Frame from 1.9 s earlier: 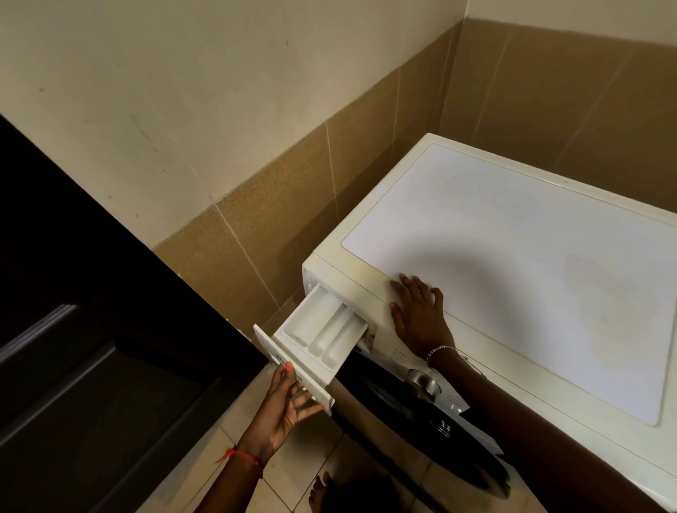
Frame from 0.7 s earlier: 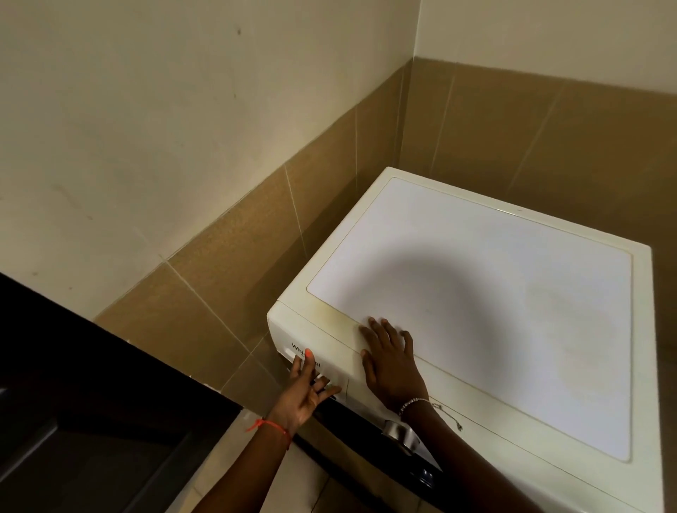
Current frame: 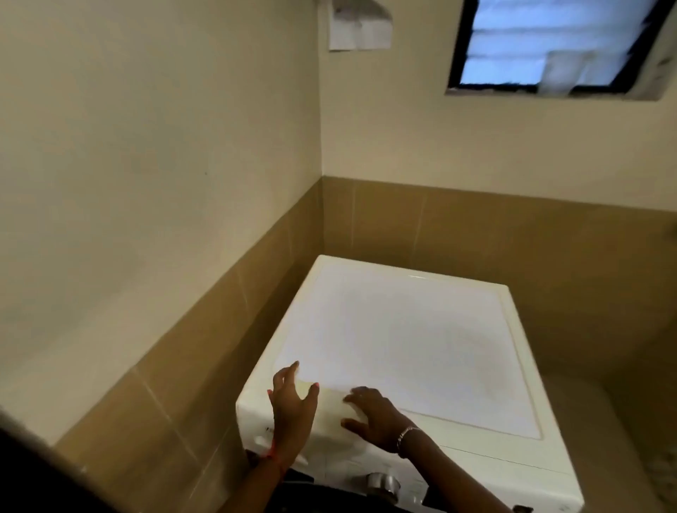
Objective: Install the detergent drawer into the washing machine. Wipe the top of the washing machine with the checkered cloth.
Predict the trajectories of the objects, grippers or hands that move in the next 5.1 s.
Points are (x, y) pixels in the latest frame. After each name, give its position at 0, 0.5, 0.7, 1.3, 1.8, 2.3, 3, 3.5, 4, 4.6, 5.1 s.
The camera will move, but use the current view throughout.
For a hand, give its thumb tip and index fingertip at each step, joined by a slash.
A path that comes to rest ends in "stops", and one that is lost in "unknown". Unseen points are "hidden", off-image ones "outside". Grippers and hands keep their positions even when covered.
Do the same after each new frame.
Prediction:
left hand: (317, 384)/(300, 364) (479, 367)/(467, 328) (570, 381)/(559, 340) outside outside outside outside unknown
right hand: (340, 422)/(345, 395) (482, 409)/(495, 383) (589, 425)/(603, 391) outside outside outside outside unknown

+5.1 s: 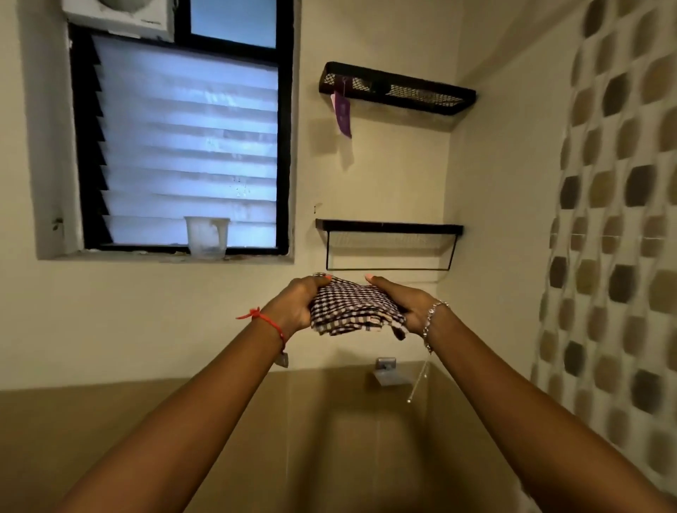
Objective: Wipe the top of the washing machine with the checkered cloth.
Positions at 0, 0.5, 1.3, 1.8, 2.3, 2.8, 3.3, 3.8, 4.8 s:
checkered cloth: (355, 306) outside hidden hidden hidden hidden hidden hidden hidden
left hand: (336, 281)/(345, 287) outside unknown
right hand: (364, 278)/(356, 290) outside unknown

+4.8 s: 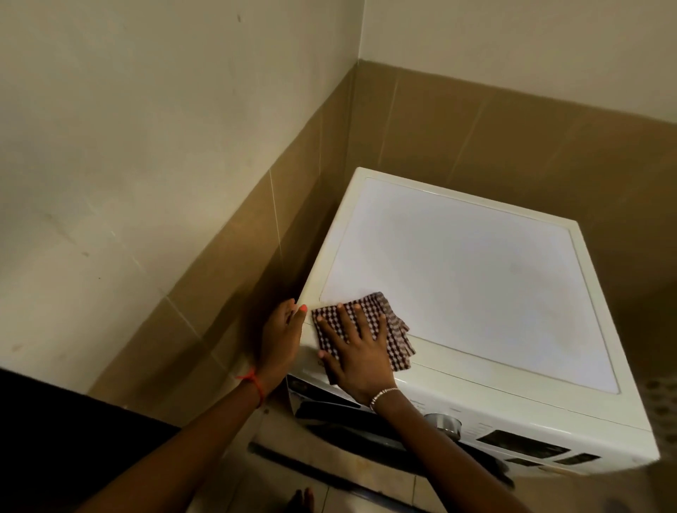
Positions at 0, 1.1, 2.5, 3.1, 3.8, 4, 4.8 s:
checkered cloth: (363, 332) (343, 266) (385, 248) (392, 230) (390, 214) (368, 209) (408, 219)
left hand: (306, 305)/(298, 300) (353, 346)/(311, 276) (370, 267)/(327, 230) (371, 267)/(328, 230) (374, 266)/(329, 228) (369, 261)/(329, 264) (372, 267)/(329, 233)
right hand: (321, 346)/(324, 324) (314, 274)/(307, 257) (352, 238)/(355, 234) (362, 222)/(367, 210) (366, 203)/(375, 189) (342, 198)/(348, 187) (381, 208)/(393, 195)

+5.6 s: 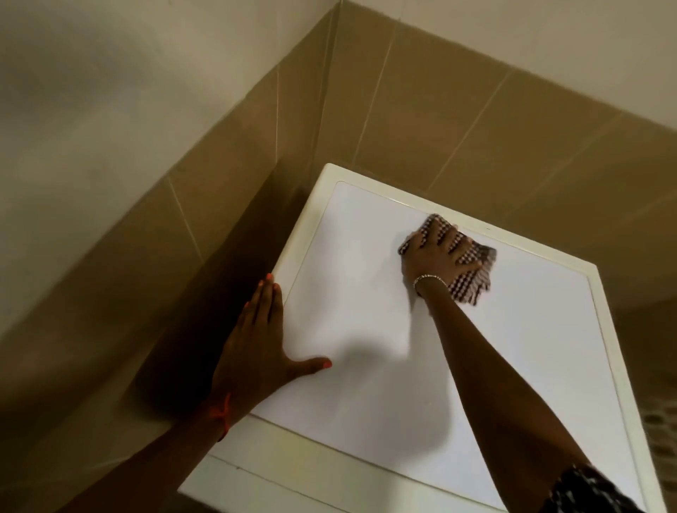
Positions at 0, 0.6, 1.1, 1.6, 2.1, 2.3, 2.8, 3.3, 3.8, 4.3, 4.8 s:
checkered cloth: (451, 257) (451, 258) (471, 301) (454, 394) outside (469, 495) outside outside (517, 448) (526, 367) (502, 324)
left hand: (335, 358)/(274, 280) (334, 365)/(275, 279) (335, 367)/(275, 281) (334, 367)/(275, 283) (328, 363)/(275, 282) (334, 373)/(273, 285) (335, 388)/(275, 292) (462, 421)/(409, 315) (462, 385)/(419, 312) (459, 379)/(417, 314) (449, 370)/(410, 318)
right hand: (418, 234)/(437, 221) (413, 252)/(423, 229) (428, 287)/(444, 262) (404, 391)/(415, 346) outside/(404, 463) (417, 468)/(445, 415) outside/(484, 487) outside/(497, 508) (478, 436)/(477, 402) (488, 356)/(477, 325) (483, 313)/(483, 283)

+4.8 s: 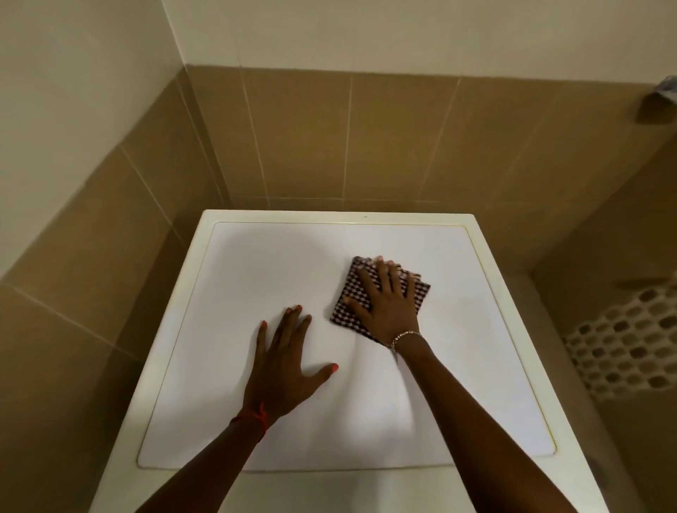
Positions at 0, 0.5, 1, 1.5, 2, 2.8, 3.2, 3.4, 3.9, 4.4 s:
checkered cloth: (380, 298) (391, 273) (404, 309) (359, 255) (378, 236) (466, 252) (437, 288) (473, 311) (451, 332) (446, 351)
right hand: (349, 296)/(362, 267) (364, 270)/(372, 242) (381, 316)/(375, 286) (340, 253)/(333, 237) (356, 234)/(355, 217) (455, 249)/(463, 231) (413, 292)/(411, 268) (449, 315)/(450, 286) (424, 338)/(422, 305) (417, 357)/(417, 321)

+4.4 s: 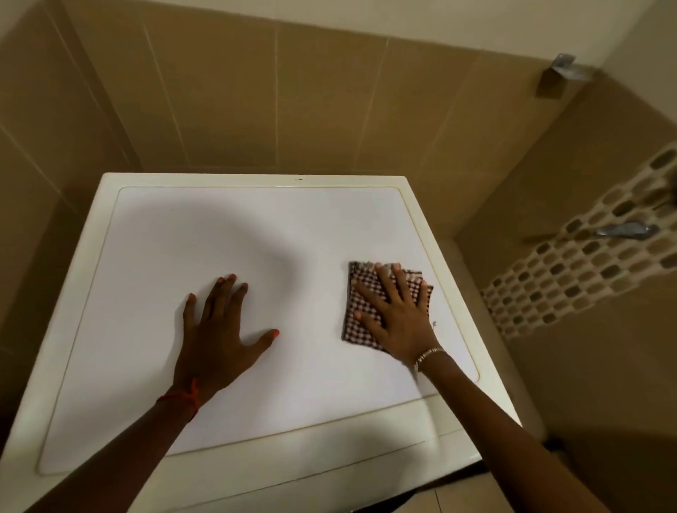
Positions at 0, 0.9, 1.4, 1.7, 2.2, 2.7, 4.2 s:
checkered cloth: (385, 304) (447, 366) (418, 413) (475, 394) (485, 418) (491, 426) outside
left hand: (277, 322)/(242, 297) (273, 329)/(241, 292) (275, 331)/(241, 284) (273, 331)/(240, 284) (273, 331)/(240, 285) (273, 327)/(241, 281) outside/(156, 423)
right hand: (359, 312)/(357, 279) (423, 373)/(426, 333) (387, 428)/(399, 375) (444, 388)/(462, 354) (463, 421)/(481, 381) (477, 406)/(521, 411) outside

